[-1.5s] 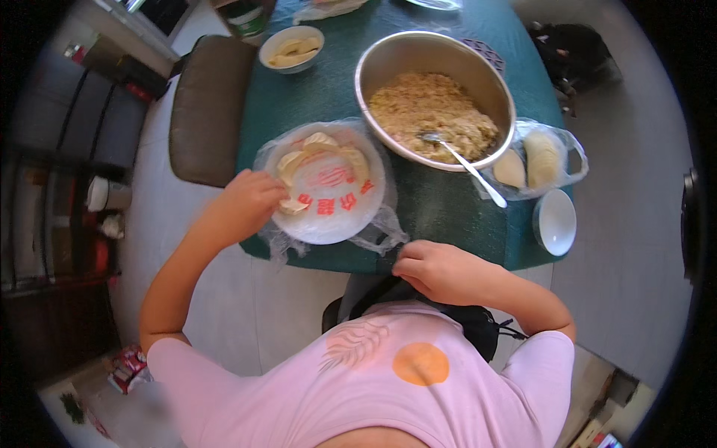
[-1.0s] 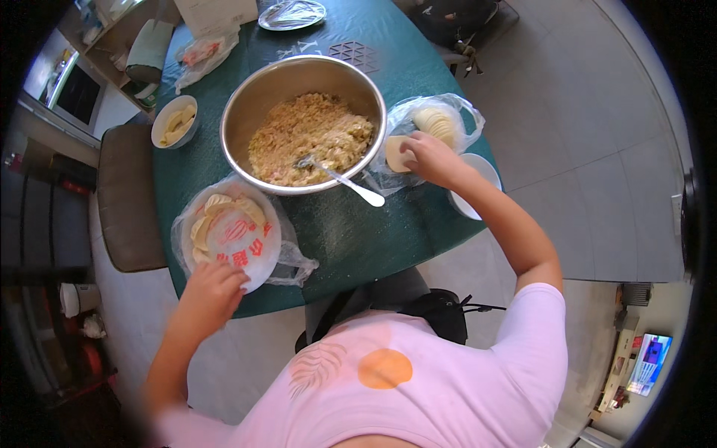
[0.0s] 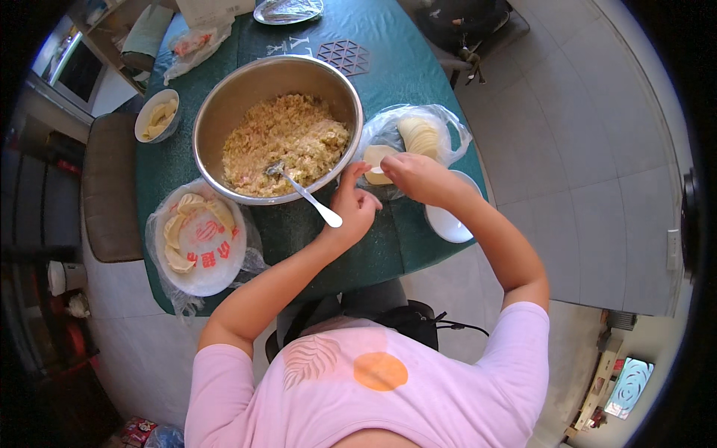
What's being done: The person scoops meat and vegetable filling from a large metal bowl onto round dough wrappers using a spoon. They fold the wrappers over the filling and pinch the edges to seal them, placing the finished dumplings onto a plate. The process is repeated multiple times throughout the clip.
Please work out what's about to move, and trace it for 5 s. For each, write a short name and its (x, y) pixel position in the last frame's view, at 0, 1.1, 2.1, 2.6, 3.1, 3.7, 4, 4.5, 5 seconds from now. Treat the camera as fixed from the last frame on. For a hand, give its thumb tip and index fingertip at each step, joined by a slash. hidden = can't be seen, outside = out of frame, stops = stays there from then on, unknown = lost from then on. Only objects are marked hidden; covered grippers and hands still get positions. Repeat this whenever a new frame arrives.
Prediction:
metal spoon: (303, 192) (286, 171) (276, 169) (264, 157) (254, 147) (231, 151) (263, 185) (258, 172) (283, 154)
round dumpling wrapper: (380, 158) (304, 275) (273, 266) (256, 254) (252, 255) (242, 259) (233, 262) (224, 238) (211, 233)
left hand: (368, 198)/(364, 165) (307, 273)/(305, 261) (277, 300)/(276, 267) (266, 292)/(264, 249) (264, 297)/(257, 248) (250, 272)/(263, 247) (245, 272)/(256, 247) (234, 245)/(245, 219) (221, 247)/(235, 214)
right hand: (393, 177)/(391, 172) (320, 191)/(298, 180) (305, 156)/(296, 154) (287, 150)/(286, 144) (277, 117)/(273, 125) (264, 166)/(242, 156) (316, 208)/(292, 195) (287, 179)/(276, 169) (316, 112)/(310, 125)

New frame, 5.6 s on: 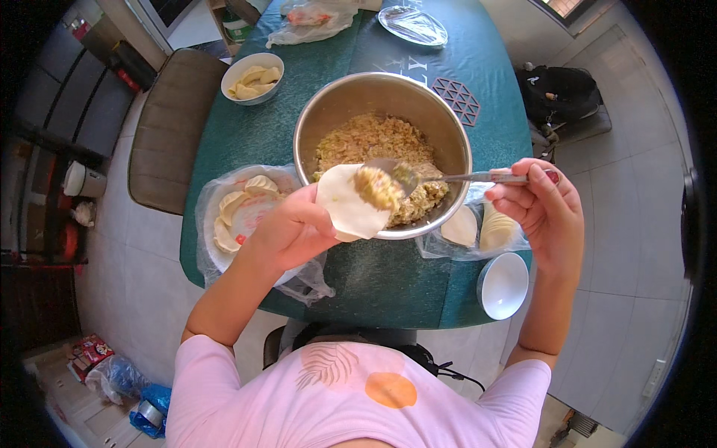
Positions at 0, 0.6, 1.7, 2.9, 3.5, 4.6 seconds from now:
metal spoon: (459, 178) (412, 247) (390, 176) (440, 242) (419, 257) (452, 199)
round dumpling wrapper: (354, 202) (361, 206) (281, 215) (370, 207) (375, 218) (358, 183)
left hand: (334, 230)/(369, 177) (338, 238)/(374, 183) (257, 241)/(283, 185) (345, 242)/(377, 184) (352, 251)/(386, 196) (346, 212)/(364, 160)
right hand: (542, 168)/(516, 165) (460, 322)/(457, 304) (443, 156)/(428, 161) (477, 317)/(483, 301) (476, 317)/(469, 314) (519, 212)/(510, 201)

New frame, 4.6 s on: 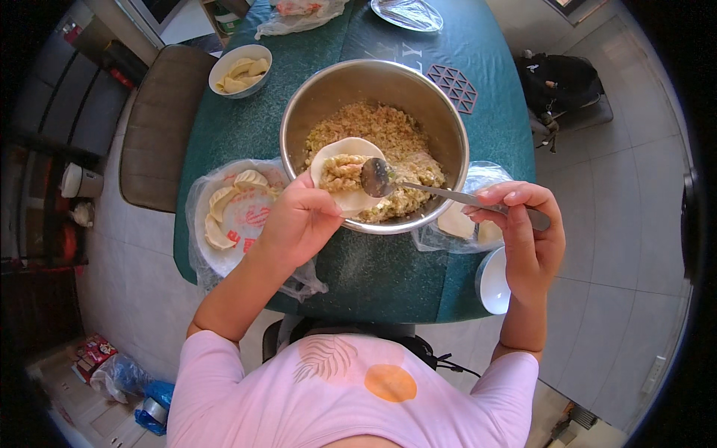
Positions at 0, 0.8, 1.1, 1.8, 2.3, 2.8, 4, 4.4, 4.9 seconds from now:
metal spoon: (446, 194) (427, 194) (439, 213) stops
round dumpling wrapper: (348, 176) (338, 176) (361, 233) (461, 331) (483, 347) (481, 325) (503, 307) (505, 319) (506, 343)
left hand: (336, 206)/(355, 152) (323, 204)/(344, 153) (338, 271)/(374, 206) (431, 361)/(478, 308) (454, 374)/(498, 329) (457, 355)/(493, 302) (479, 332)/(511, 289) (478, 337)/(514, 298) (481, 356)/(518, 324)
right hand: (519, 207)/(509, 195) (469, 215)/(460, 207) (468, 256)/(470, 248) (521, 295)/(510, 281) (521, 326)/(503, 330) (530, 317)/(523, 309) (537, 313)/(532, 304) (513, 277)/(504, 267) (534, 311)/(518, 320)

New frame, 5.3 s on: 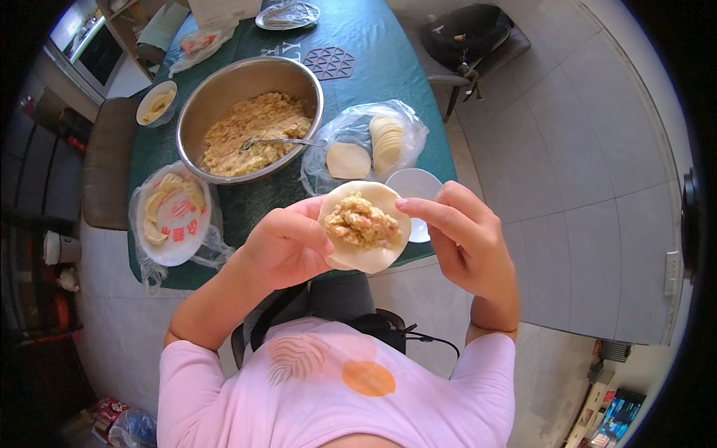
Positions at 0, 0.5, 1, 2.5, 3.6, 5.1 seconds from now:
round dumpling wrapper: (364, 226) (345, 242) (325, 265) (325, 269) (328, 276) (329, 269)
left hand: (326, 246)/(378, 202) (316, 246)/(360, 219) (333, 247)/(344, 244) (343, 260)/(346, 254) (345, 273)/(347, 266) (332, 263)/(338, 250)
right hand: (436, 221)/(404, 211) (388, 256)/(384, 244) (367, 264)/(367, 256) (362, 271)/(363, 259) (359, 278)/(359, 260) (358, 271)/(360, 256)

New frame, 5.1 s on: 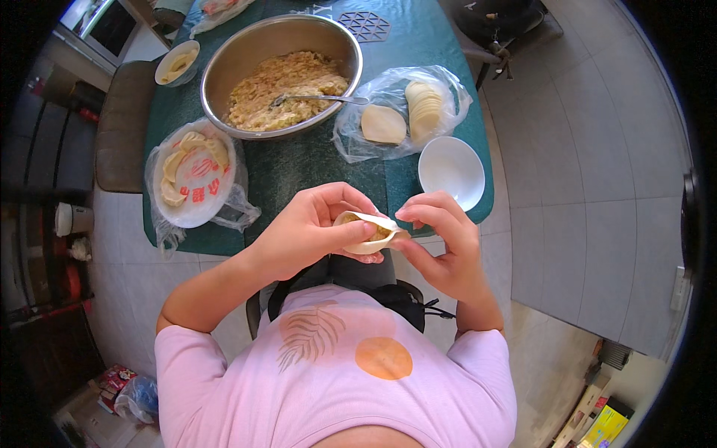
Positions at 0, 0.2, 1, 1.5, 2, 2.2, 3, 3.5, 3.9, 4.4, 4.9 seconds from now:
round dumpling wrapper: (367, 232) (364, 233) (370, 229) (369, 233) (373, 233) (378, 233) (378, 231) (384, 236) (380, 230) (376, 242) (376, 232)
right hand: (397, 236)/(403, 220) (396, 243)/(400, 229) (396, 234)/(402, 218) (392, 245)/(399, 227) (397, 240)/(399, 227) (397, 236)/(401, 220) (393, 237)/(399, 222) (390, 232)/(397, 221) (388, 228)/(391, 218) (383, 237)/(388, 223) (386, 222)/(390, 210)

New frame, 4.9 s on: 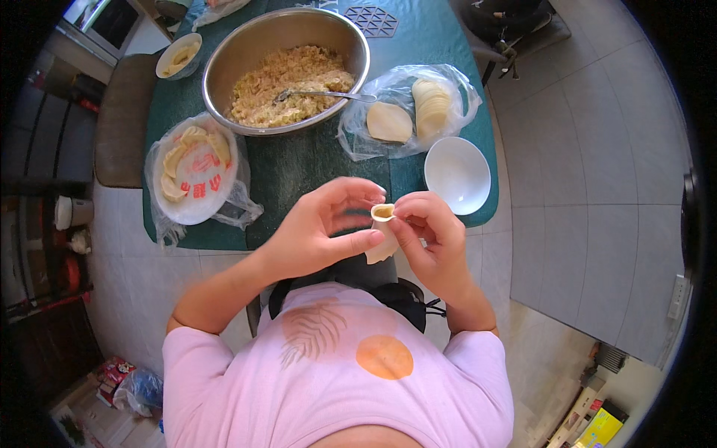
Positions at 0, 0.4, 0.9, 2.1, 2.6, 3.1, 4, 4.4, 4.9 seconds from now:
round dumpling wrapper: (382, 233) (346, 211) (267, 202) (189, 199) (197, 183) (203, 174) (164, 55) (194, 50) (196, 55)
left hand: (375, 230)/(377, 201) (341, 221)/(337, 183) (274, 215)/(262, 176) (203, 205)/(181, 181) (189, 186)/(180, 165) (196, 190)/(191, 163) (165, 47)/(163, 44) (194, 47)/(189, 45) (191, 47)/(189, 46)
right hand: (392, 223)/(397, 211) (362, 203)/(364, 188) (276, 191)/(269, 172) (187, 189)/(170, 173) (204, 208)/(208, 163) (215, 190)/(214, 166) (286, 173)/(284, 174) (301, 174)/(299, 174) (290, 185)/(286, 182)

